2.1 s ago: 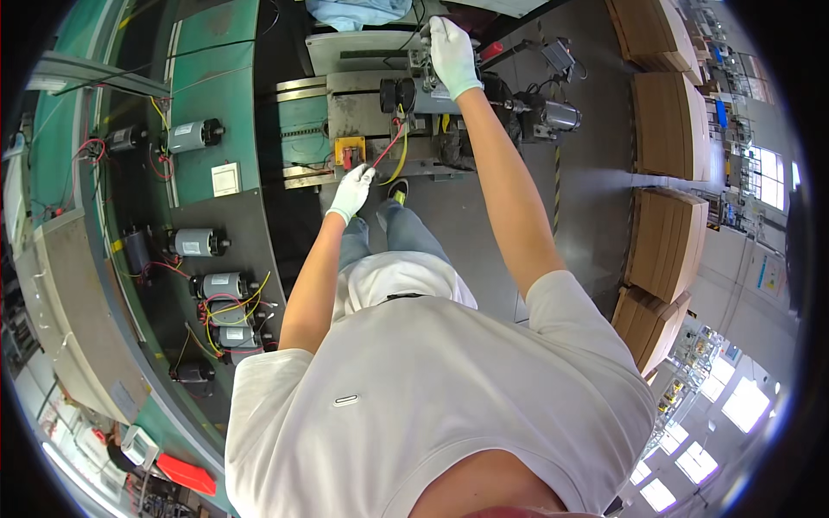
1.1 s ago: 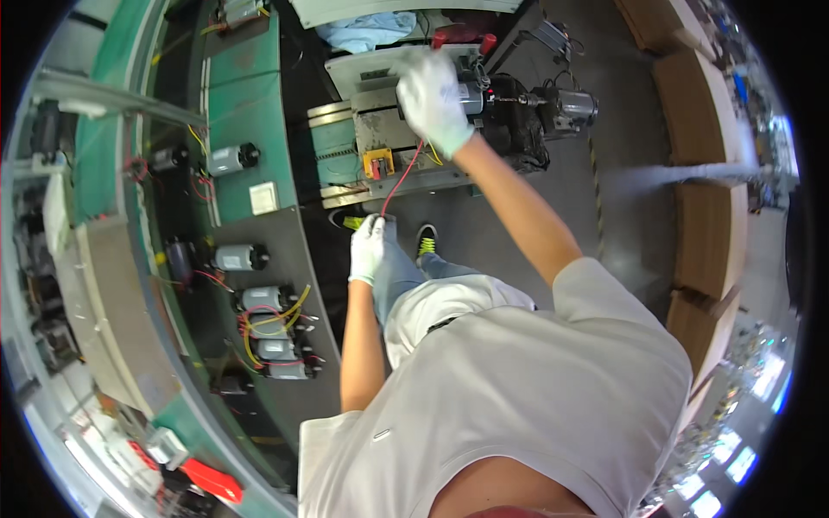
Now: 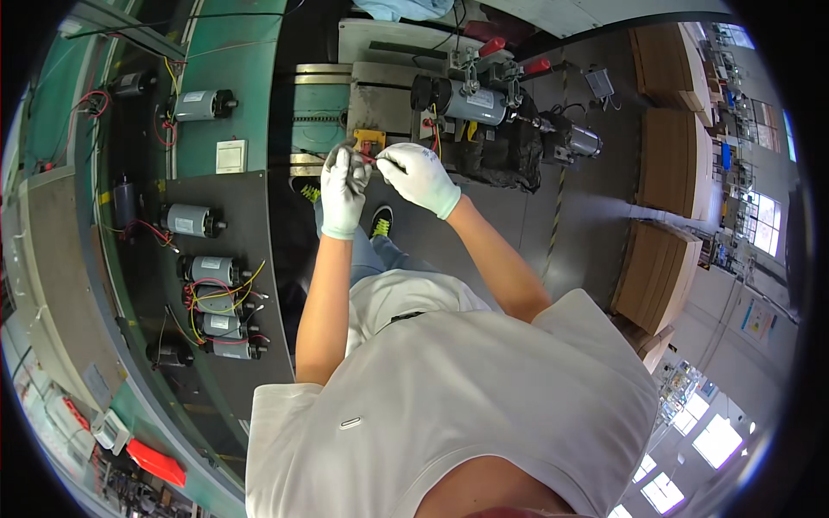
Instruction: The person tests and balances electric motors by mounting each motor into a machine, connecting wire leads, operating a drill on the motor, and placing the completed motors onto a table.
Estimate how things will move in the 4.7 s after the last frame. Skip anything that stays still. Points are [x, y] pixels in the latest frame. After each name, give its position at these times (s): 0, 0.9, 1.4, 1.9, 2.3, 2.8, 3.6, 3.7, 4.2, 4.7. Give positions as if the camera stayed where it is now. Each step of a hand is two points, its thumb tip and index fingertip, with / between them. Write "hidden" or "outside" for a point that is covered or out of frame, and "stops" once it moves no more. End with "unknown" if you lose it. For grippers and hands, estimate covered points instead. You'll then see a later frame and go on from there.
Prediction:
red motor lead wire: [372, 159] [384, 155] [435, 130] [434, 130] [433, 134] [432, 146] [420, 149] stops
black motor lead wire: hidden [365, 143] [386, 143] [385, 145] hidden hidden hidden hidden hidden hidden
left hand: [342, 152]/[352, 144] [340, 145]/[348, 140] [382, 157]/[379, 176] [381, 158]/[378, 177] [376, 159]/[373, 174] [361, 152]/[353, 145] [359, 159]/[348, 146] [310, 154]/[291, 145] [266, 189]/[224, 188] [277, 208]/[234, 189]
right hand: [382, 164]/[386, 166] [386, 143]/[384, 141] [391, 141]/[399, 137] [392, 142]/[394, 137] [383, 149]/[383, 141] [375, 147]/[380, 144] [372, 147]/[372, 139] [392, 146]/[391, 139] [465, 117]/[477, 86] [464, 118]/[470, 81]

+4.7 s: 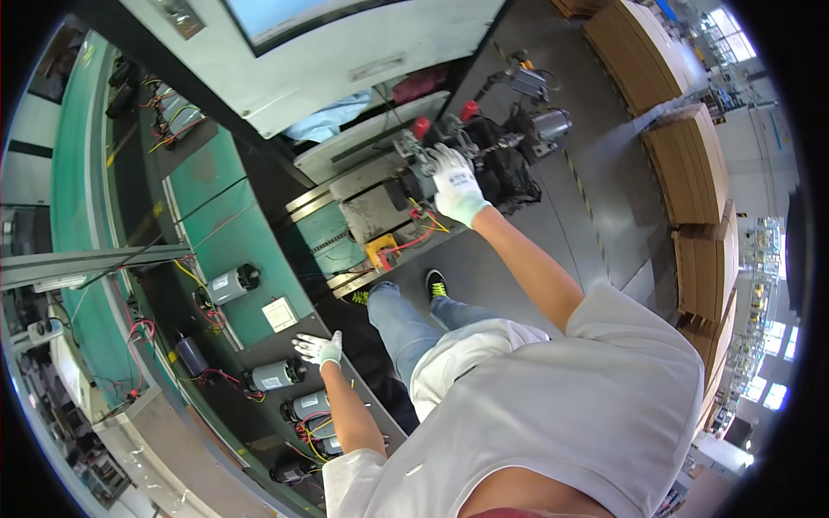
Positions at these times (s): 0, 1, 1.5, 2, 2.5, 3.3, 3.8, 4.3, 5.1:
right hand: [441, 189]/[426, 155] [434, 188]/[430, 147] [423, 180]/[422, 141] stops

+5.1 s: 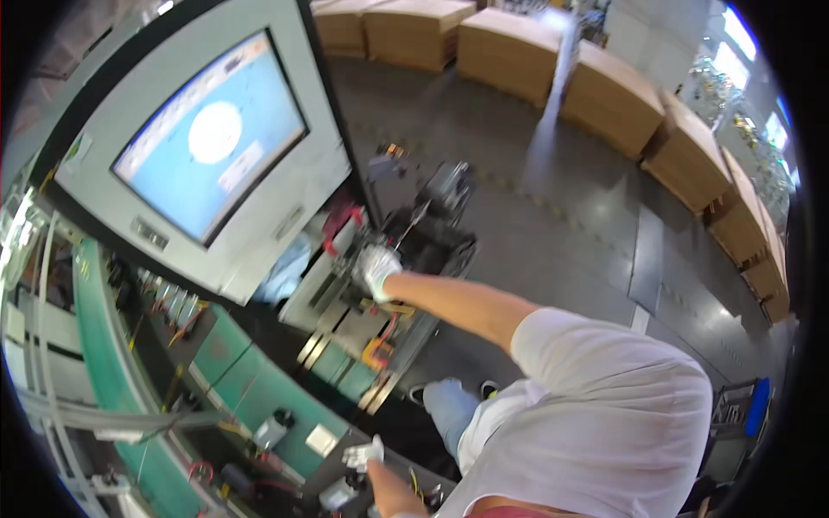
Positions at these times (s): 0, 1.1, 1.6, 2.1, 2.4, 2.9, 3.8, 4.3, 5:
drill feed lever with black grip: hidden hidden hidden hidden [483, 184] [477, 173] [475, 148] [478, 149] [478, 157]
grey drill motor unit: [448, 183] [448, 183] [448, 183] [448, 183] [448, 183] [444, 187] [427, 167] [435, 166] [441, 177]
left hand: [377, 436]/[342, 452] [336, 394]/[339, 394] [339, 317]/[336, 317] [325, 321]/[332, 325] [323, 328]/[330, 327] [326, 332]/[331, 329] [342, 316]/[346, 314] [329, 332]/[330, 333] [319, 347]/[325, 348]
right hand: [380, 287]/[367, 265] [383, 285]/[367, 264] [418, 266]/[399, 269] [483, 186]/[468, 182] [488, 173]/[485, 174] [487, 143]/[480, 146] [484, 126]/[480, 132] [490, 130]/[486, 132] [488, 131]/[485, 138]

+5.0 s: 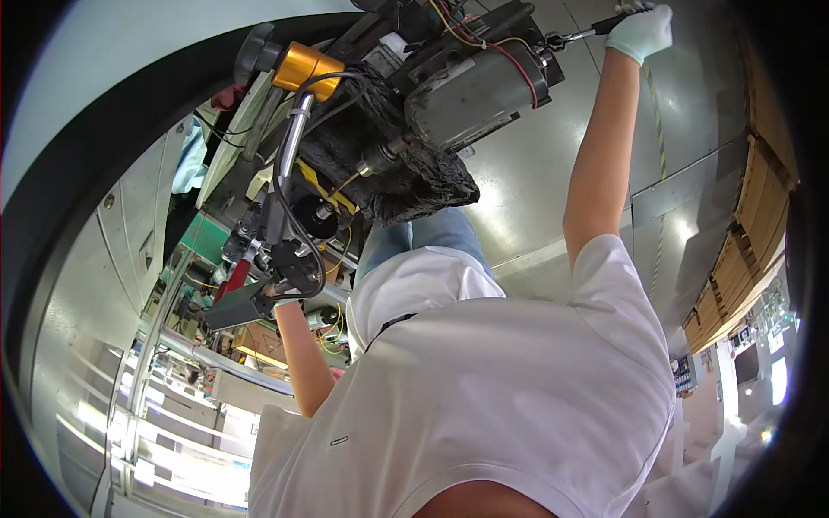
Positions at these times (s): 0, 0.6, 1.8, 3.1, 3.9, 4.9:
drill feed lever with black grip: [606, 25] [607, 35] [607, 94] hidden hidden hidden
clear safety glasses: hidden hidden hidden [342, 329] [413, 248] [428, 226]
dark padded stool: hidden hidden hidden hidden [400, 284] [433, 257]
left hand: [246, 263]/[252, 243] [261, 298]/[266, 282] [228, 332]/[216, 331] [308, 333]/[308, 326] [385, 240]/[378, 239] [463, 215]/[462, 211]
right hand: [667, 8]/[649, 5] [676, 31]/[662, 40] [614, 90]/[603, 83] [355, 321]/[343, 308] [420, 252]/[415, 237] [434, 231]/[430, 223]

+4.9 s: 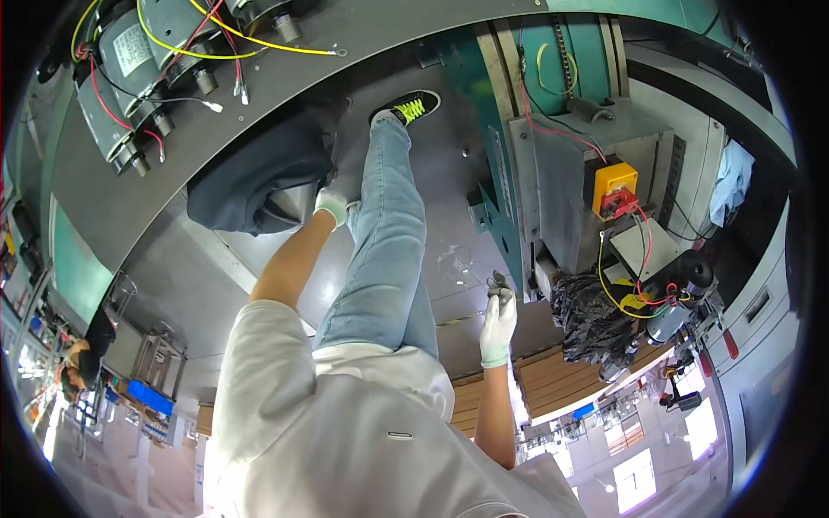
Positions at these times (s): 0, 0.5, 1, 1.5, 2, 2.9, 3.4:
clear safety glasses: [466, 265] [478, 265] [509, 246] [487, 203] [463, 217] [448, 472] outside
dark padded stool: [256, 175] [254, 174] [303, 175] [303, 175] [303, 175] hidden hidden
left hand: [340, 214]/[338, 207] [323, 162]/[312, 135] [408, 143]/[413, 132] [402, 98]/[381, 87] [417, 87]/[417, 73] [423, 494]/[487, 453] outside
right hand: [494, 298]/[494, 286] [502, 298]/[507, 280] [523, 279]/[522, 275] [497, 238]/[497, 235] [458, 230]/[464, 230] [428, 463]/[457, 475] outside

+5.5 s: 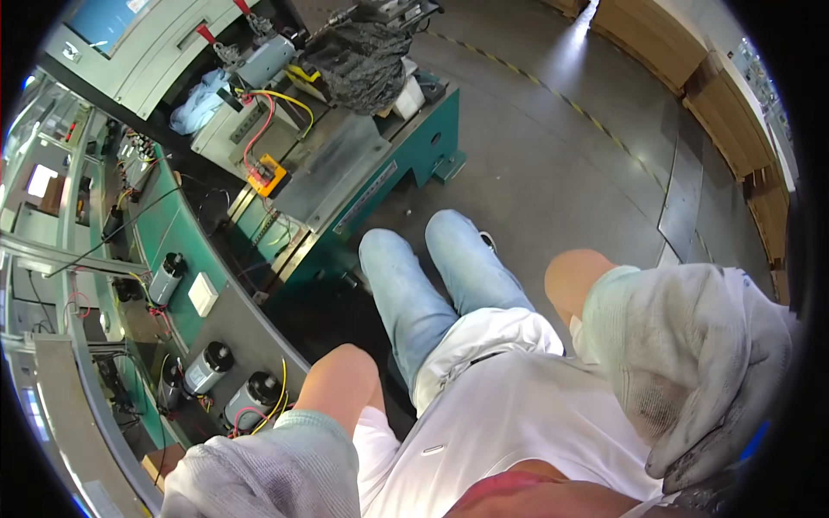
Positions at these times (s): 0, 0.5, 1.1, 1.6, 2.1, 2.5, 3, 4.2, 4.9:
clear safety glasses: [674, 505] [699, 488] hidden hidden hidden hidden hidden hidden hidden
dark padded stool: hidden hidden hidden hidden hidden hidden [458, 345] [466, 238] [456, 237]

